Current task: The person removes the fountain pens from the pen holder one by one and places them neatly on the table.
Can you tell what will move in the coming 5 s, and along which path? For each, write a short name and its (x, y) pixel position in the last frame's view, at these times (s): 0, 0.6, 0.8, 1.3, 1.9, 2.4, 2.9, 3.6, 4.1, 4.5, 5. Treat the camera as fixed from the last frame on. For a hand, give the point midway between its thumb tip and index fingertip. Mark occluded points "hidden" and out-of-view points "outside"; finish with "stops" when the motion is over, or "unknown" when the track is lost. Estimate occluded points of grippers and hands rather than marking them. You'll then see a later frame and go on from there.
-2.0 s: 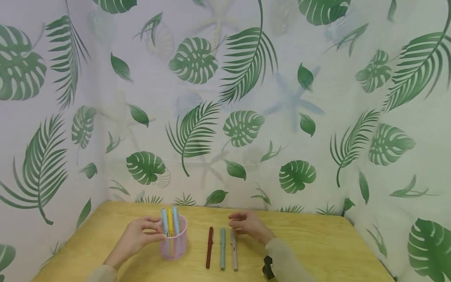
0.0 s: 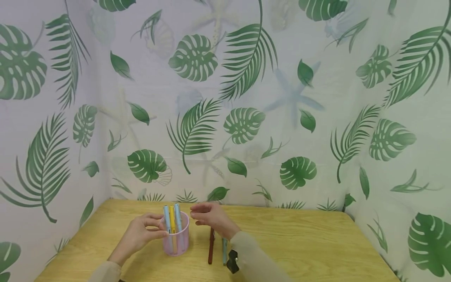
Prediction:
light blue fountain pen: (179, 225) (179, 225) (179, 225) (179, 225) (179, 225) (178, 225) (181, 222) (186, 213) (191, 206) (195, 205) (210, 213)
right hand: (200, 206) (195, 202) (194, 202) (191, 200) (188, 201) (187, 202) (191, 198) (199, 188) (206, 182) (212, 180) (224, 188)

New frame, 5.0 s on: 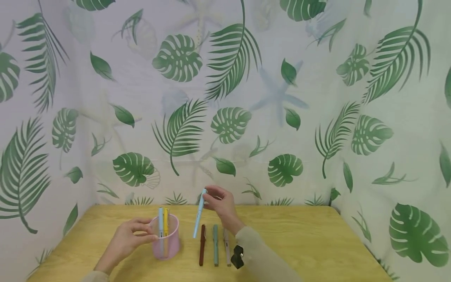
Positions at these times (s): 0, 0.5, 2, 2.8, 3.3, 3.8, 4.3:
light blue fountain pen: (199, 214) (217, 219) (228, 226) (234, 237) (235, 243) stops
right hand: (213, 188) (230, 193) (235, 197) (240, 208) (241, 217) stops

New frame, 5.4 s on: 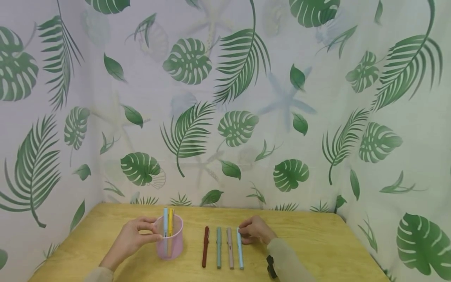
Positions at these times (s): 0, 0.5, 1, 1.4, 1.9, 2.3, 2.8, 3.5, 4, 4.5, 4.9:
right hand: (245, 223) (246, 220) (241, 213) (229, 211) (216, 211) (202, 211) (192, 209) (187, 206) (183, 206) (182, 206) (185, 202)

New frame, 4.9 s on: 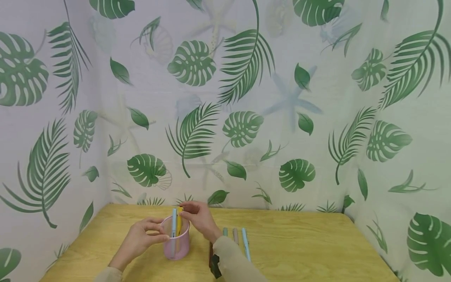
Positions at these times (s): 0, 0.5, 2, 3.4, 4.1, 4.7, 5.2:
yellow fountain pen: (178, 229) (187, 219) (189, 214) (216, 214) (238, 222) (245, 225) (249, 225)
right hand: (191, 203) (199, 195) (205, 192) (228, 191) (247, 197) (252, 199) (257, 197)

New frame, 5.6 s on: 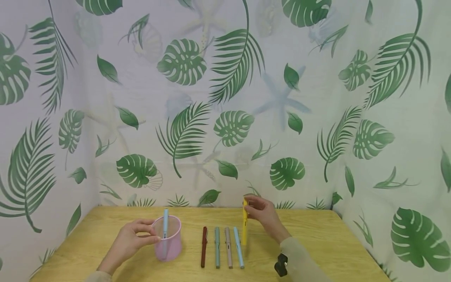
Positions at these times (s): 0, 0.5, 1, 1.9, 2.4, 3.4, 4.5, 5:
yellow fountain pen: (245, 224) (250, 231) (252, 242) (251, 246) stops
right hand: (250, 197) (252, 205) (254, 215) (253, 221) (253, 222) (254, 214) (226, 215) (217, 214)

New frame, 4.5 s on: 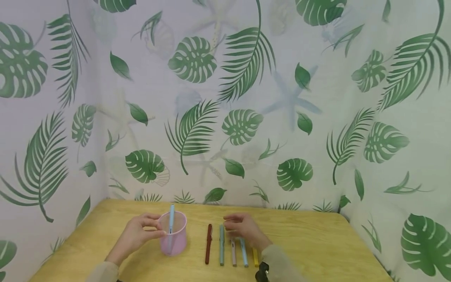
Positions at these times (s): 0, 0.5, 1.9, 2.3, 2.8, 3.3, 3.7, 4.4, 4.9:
light blue fountain pen: (171, 229) (171, 229) (171, 229) (171, 229) (171, 229) (173, 228) (175, 228) (178, 221) (180, 214)
right hand: (231, 213) (222, 213) (193, 206) (188, 204) (184, 204) (184, 204) (188, 203) (194, 198) (200, 193)

